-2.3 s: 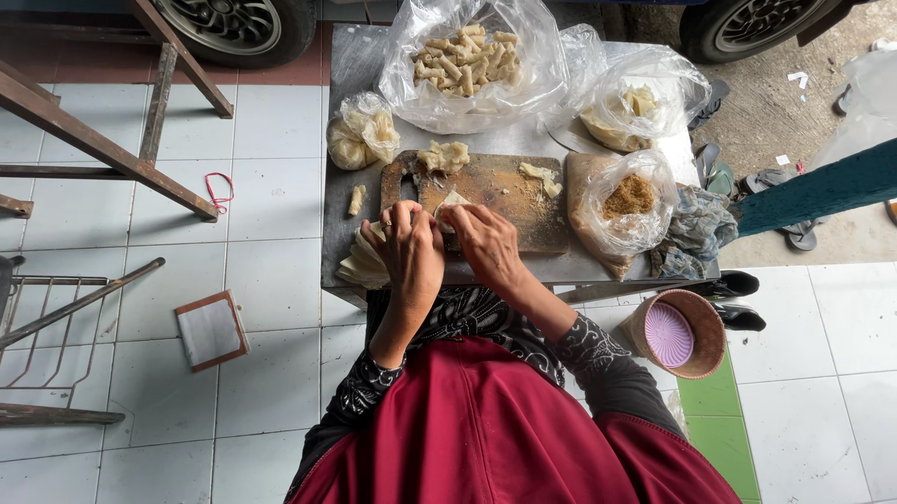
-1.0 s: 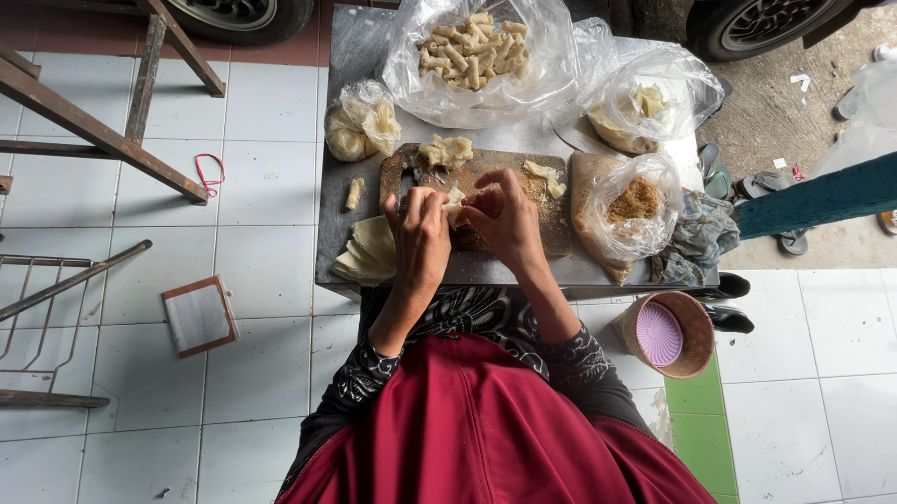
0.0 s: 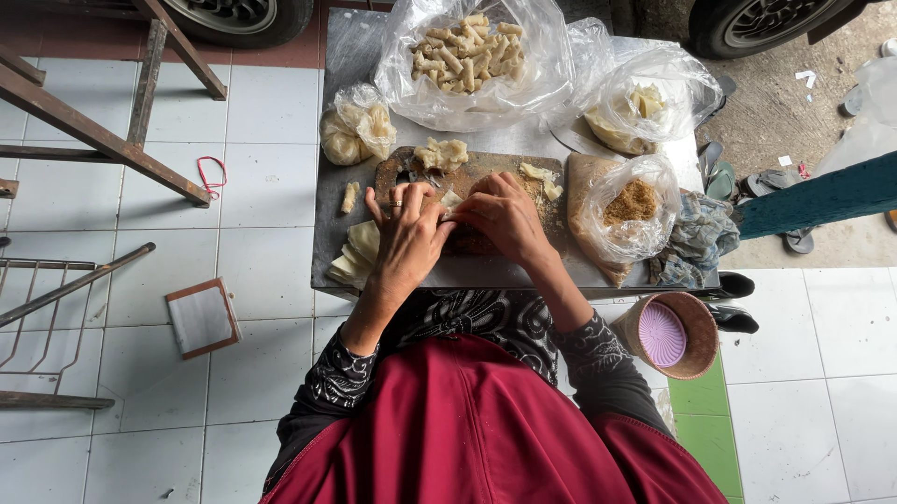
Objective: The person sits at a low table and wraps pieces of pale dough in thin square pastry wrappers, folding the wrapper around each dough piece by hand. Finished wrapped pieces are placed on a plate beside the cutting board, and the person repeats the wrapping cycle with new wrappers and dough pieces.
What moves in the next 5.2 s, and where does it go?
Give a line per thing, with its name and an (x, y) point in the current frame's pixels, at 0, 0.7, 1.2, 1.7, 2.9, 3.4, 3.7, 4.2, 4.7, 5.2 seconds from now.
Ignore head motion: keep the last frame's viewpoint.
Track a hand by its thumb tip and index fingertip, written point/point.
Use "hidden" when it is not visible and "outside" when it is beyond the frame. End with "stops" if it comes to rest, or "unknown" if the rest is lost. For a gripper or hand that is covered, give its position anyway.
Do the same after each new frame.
left hand: (449, 219)/(440, 215) (449, 212)/(442, 208) (436, 222)/(430, 217) (450, 223)/(443, 217) (436, 226)/(427, 228) (435, 227)/(425, 230) (433, 224)/(428, 228) (439, 220)/(436, 222) stops
right hand: (460, 220)/(461, 208) (456, 214)/(461, 200) (459, 220)/(461, 208) (462, 224)/(470, 207) (445, 195)/(444, 173) (449, 201)/(449, 183) (484, 186)/(489, 169) (473, 212)/(483, 190) (468, 210)/(478, 186) (460, 220)/(462, 196)

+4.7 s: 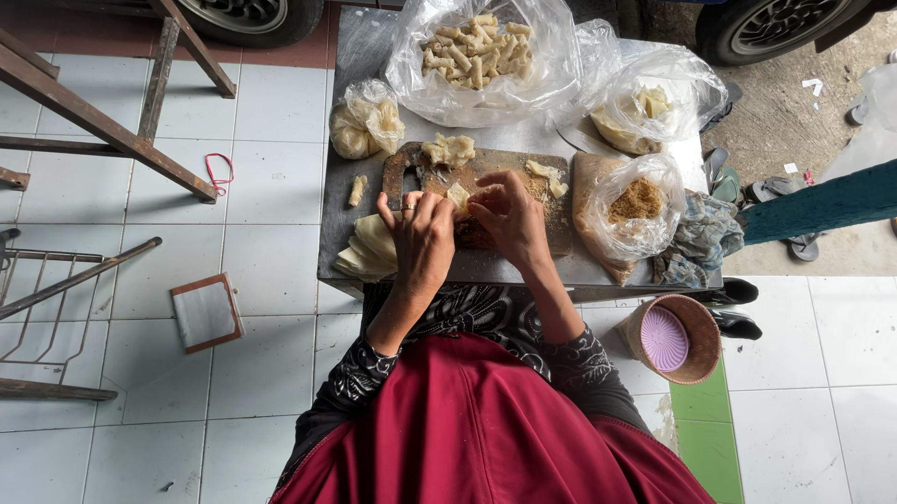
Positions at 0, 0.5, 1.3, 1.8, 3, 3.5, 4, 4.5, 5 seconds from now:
left hand: (448, 210)/(449, 212) (446, 212)/(442, 215) (448, 203)/(445, 203) (456, 198)/(447, 198) (449, 192)/(446, 193) (447, 189)/(441, 192) (447, 194)/(444, 196) (444, 197)/(438, 195) (446, 191)/(444, 189)
right hand: (474, 206)/(484, 182) (466, 216)/(469, 192) (461, 203)/(459, 193) (458, 210)/(461, 198) (455, 206)/(462, 193) (458, 203)/(463, 192) (457, 203)/(464, 192) (459, 204)/(461, 194) (456, 195)/(464, 183)

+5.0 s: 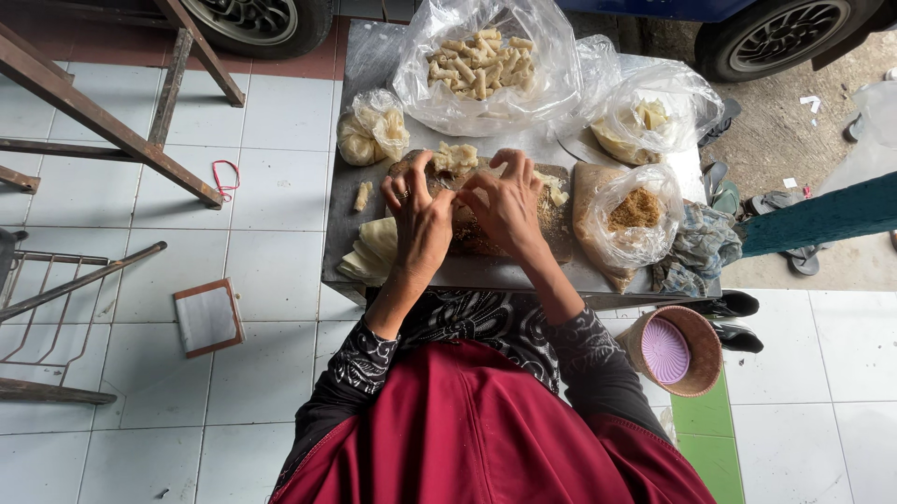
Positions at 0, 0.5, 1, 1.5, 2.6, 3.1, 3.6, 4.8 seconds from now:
thin pale pastry wrapper with filling: (455, 192) (456, 202) (455, 199) (454, 196) (447, 192) (465, 212) (493, 234) hidden
left hand: (449, 197)/(448, 195) (449, 206)/(445, 207) (449, 201)/(445, 199) (447, 197)/(443, 197) (438, 210)/(435, 188) (465, 223)/(454, 217) (491, 250)/(489, 229) (402, 248)/(394, 224)
right hand: (459, 202)/(467, 190) (461, 215)/(465, 204) (460, 211)/(465, 199) (458, 205)/(465, 192) (453, 206)/(456, 186) (476, 218)/(470, 211) (500, 246)/(502, 228) (666, 124)/(664, 118)

